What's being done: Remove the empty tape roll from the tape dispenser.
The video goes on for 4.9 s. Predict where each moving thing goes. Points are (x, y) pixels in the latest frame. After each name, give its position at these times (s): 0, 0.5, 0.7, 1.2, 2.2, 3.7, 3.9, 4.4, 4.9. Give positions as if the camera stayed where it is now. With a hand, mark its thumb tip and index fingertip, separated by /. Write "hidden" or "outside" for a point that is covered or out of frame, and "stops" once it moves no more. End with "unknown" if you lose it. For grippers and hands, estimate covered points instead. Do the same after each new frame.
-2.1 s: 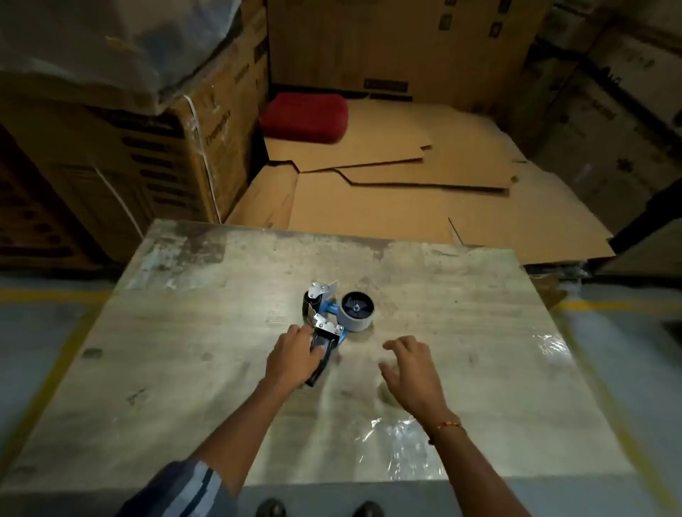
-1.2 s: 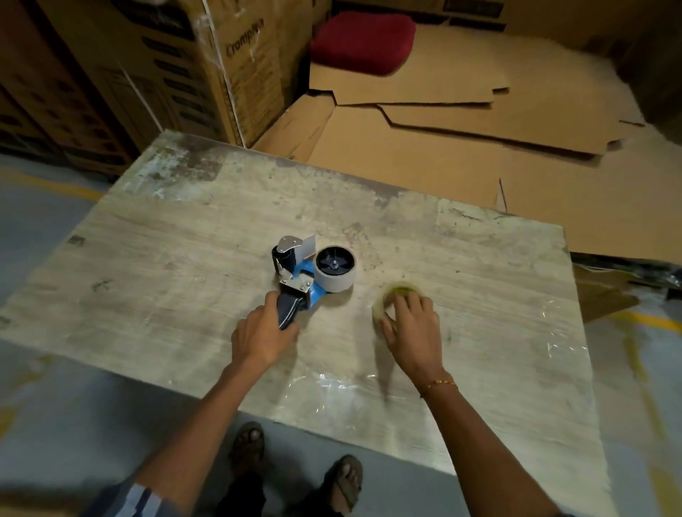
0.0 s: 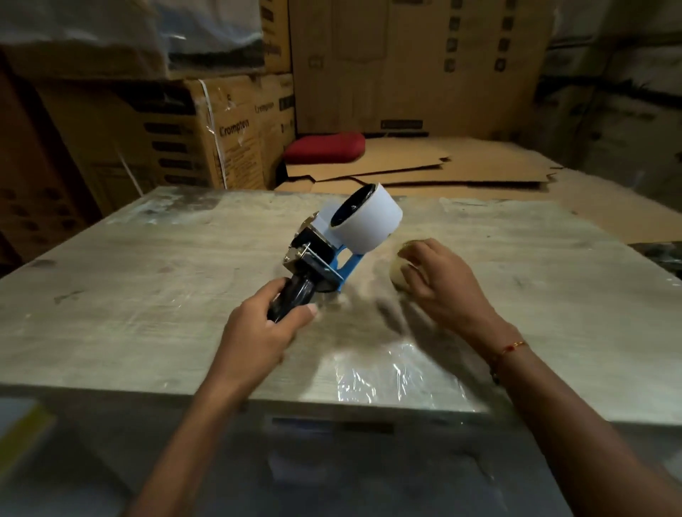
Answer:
blue and black tape dispenser: (321, 259) (377, 316) (400, 309) (392, 322) (374, 320) (334, 303) stops
empty white tape core: (367, 219) (420, 244) (456, 248) (450, 276) (421, 286) (374, 357) stops
clear tape roll with yellow core: (410, 269) hidden hidden hidden hidden (430, 277) stops
left hand: (316, 309)/(310, 290) (353, 370)/(348, 388) (389, 376)/(386, 370) (387, 381)/(361, 354) (366, 365)/(366, 288) (370, 346)/(364, 321) (369, 390)/(357, 345) (370, 390)/(360, 339) (368, 387)/(358, 344)
right hand: (405, 268)/(401, 259) (415, 291)/(434, 245) (437, 292)/(449, 254) (431, 319)/(440, 282) (404, 316)/(446, 237) (391, 339)/(397, 315) (383, 378)/(391, 347) (389, 376)/(391, 341) (386, 379)/(392, 341)

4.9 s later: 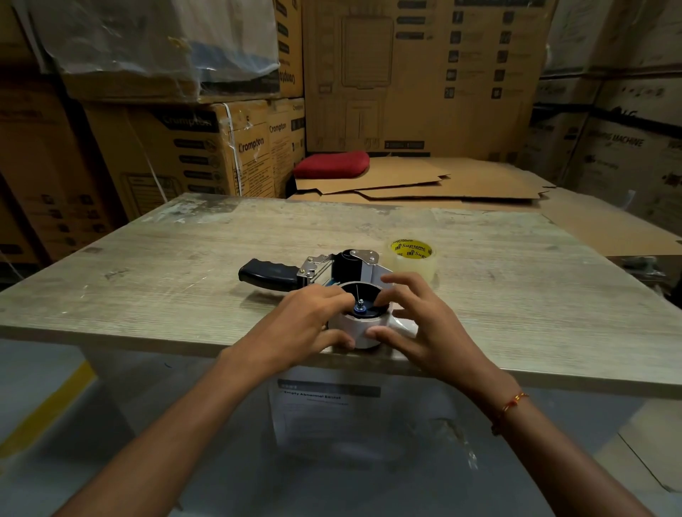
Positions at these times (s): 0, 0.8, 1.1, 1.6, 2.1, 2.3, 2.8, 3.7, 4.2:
left hand: (356, 342)/(350, 310) (353, 333)/(355, 294) (380, 344)/(354, 268) (388, 351)/(336, 251) (384, 340)/(358, 286) (387, 341)/(362, 288) (395, 339)/(362, 289) (371, 339)/(356, 306) (371, 335)/(362, 317)
right hand: (369, 330)/(376, 304) (359, 337)/(371, 275) (362, 328)/(371, 279) (362, 331)/(371, 287) (369, 333)/(374, 286) (372, 326)/(378, 276) (384, 293)/(375, 294) (388, 286)/(387, 297) (391, 282)/(384, 286)

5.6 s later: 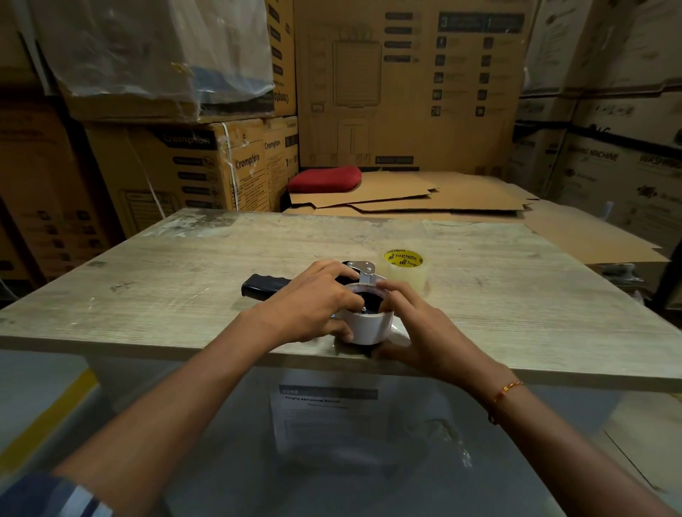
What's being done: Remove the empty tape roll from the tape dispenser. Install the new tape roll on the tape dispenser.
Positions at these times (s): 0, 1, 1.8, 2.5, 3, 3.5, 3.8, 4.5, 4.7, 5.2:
blue and black tape dispenser: (328, 286) (331, 287) (320, 286) (320, 287) (321, 287) (319, 286) (323, 288) (272, 259) stops
empty white tape core: (365, 314) (367, 309) (358, 309) (358, 309) (360, 306) (359, 302) (371, 278) (423, 305) (422, 307) (460, 289)
left hand: (356, 333)/(360, 311) (358, 342)/(359, 313) (376, 348)/(333, 275) (371, 347)/(345, 283) (372, 345)/(340, 279) (368, 344)/(342, 282) (368, 343)/(349, 299) (317, 285)/(293, 261) (313, 286)/(284, 251) (383, 282)/(387, 267)
right hand: (372, 351)/(376, 307) (367, 332)/(379, 288) (349, 332)/(363, 282) (350, 334)/(364, 284) (349, 328)/(364, 281) (344, 320)/(368, 274) (361, 285)/(382, 256) (407, 320)/(435, 277) (405, 325)/(431, 282) (445, 308)/(477, 266)

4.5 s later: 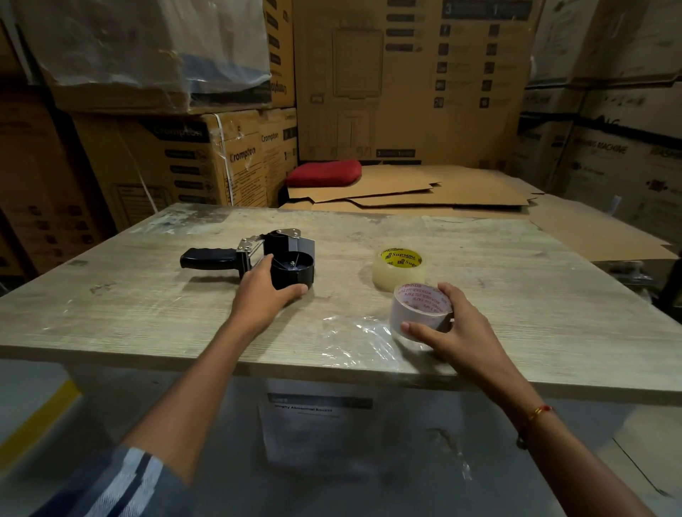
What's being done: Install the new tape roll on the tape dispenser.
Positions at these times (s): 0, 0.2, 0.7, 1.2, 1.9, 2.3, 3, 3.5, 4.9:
empty white tape core: (420, 311) (418, 313) (460, 292) stops
clear tape roll with yellow core: (400, 270) (400, 270) (400, 270) (402, 273) (367, 288) (366, 296) (364, 299) (365, 295) (375, 292)
left hand: (307, 287)/(282, 261) (303, 288)/(272, 250) (378, 284)/(383, 269) (405, 288)/(392, 272) (347, 301)/(349, 278) (340, 311)/(356, 298) (351, 299)/(367, 292) (350, 304)/(363, 297) (367, 295)/(378, 280)
right hand: (403, 327)/(434, 279) (400, 332)/(429, 285) (444, 312)/(479, 267) (442, 306)/(449, 296) (381, 294)/(385, 264) (371, 309)/(382, 268) (358, 330)/(382, 270) (360, 332)/(383, 270) (385, 293)/(390, 288)

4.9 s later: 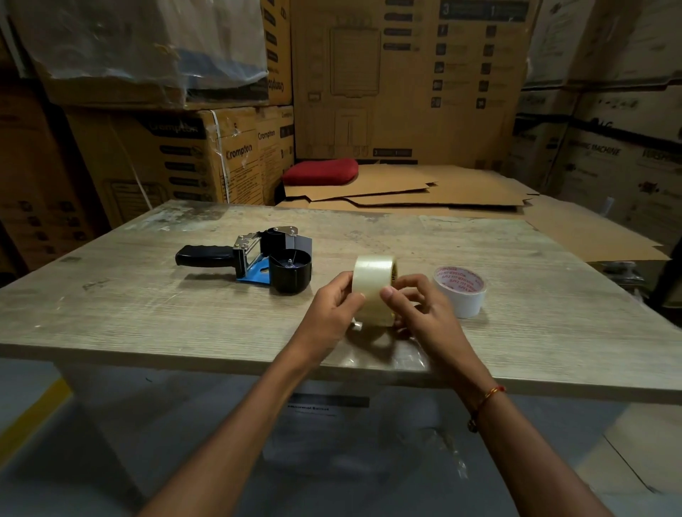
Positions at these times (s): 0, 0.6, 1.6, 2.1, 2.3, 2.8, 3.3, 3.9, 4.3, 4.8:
clear tape roll with yellow core: (374, 290) (370, 287) (374, 290) (366, 288) (373, 287) (376, 288) (366, 295) (359, 298) (363, 299) (368, 298)
left hand: (365, 293)/(376, 278) (360, 294)/(366, 271) (356, 300)/(355, 265) (340, 278)/(346, 273) (364, 280)/(360, 266) (373, 274)/(369, 272) (348, 272)/(348, 279) (332, 289)/(332, 291) stops
right hand: (384, 291)/(389, 286) (376, 304)/(375, 299) (391, 299)/(382, 294) (381, 304)/(376, 303) (387, 296)/(378, 297) (385, 296)/(377, 292) (380, 296)/(379, 303) (366, 313)/(368, 305) (373, 306)/(371, 300) (377, 302)/(377, 297)

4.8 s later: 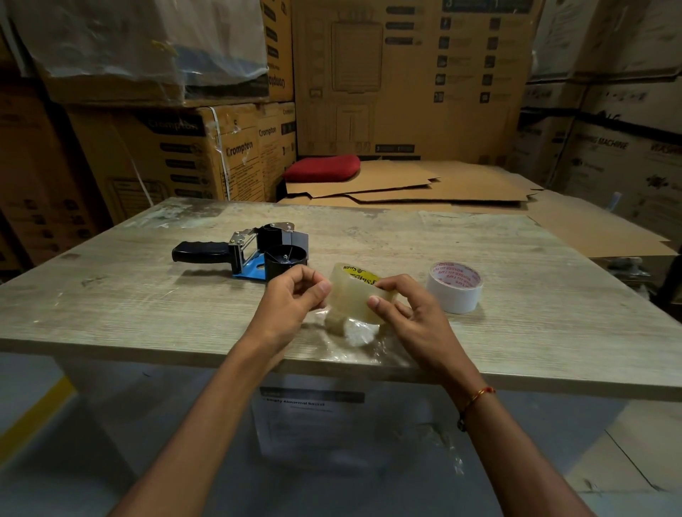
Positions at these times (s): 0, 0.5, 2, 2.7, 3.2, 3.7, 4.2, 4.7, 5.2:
clear tape roll with yellow core: (361, 293) (364, 297) (361, 298) (369, 301) (373, 299) (371, 295) (368, 294) (376, 292) (376, 286)
left hand: (330, 286)/(328, 288) (316, 293)/(306, 270) (327, 298)/(326, 302) (320, 296)/(319, 297) (316, 296)/(315, 298) (318, 298)/(319, 301) (324, 309)/(321, 314) (333, 304)/(331, 308) (363, 251)/(366, 260)
right hand: (370, 297)/(370, 292) (370, 297)/(374, 298) (363, 300)/(370, 300) (358, 311)/(384, 288) (362, 314)/(375, 303) (366, 301)/(365, 295) (364, 301)/(366, 293) (372, 303)/(376, 314) (377, 303)/(379, 292)

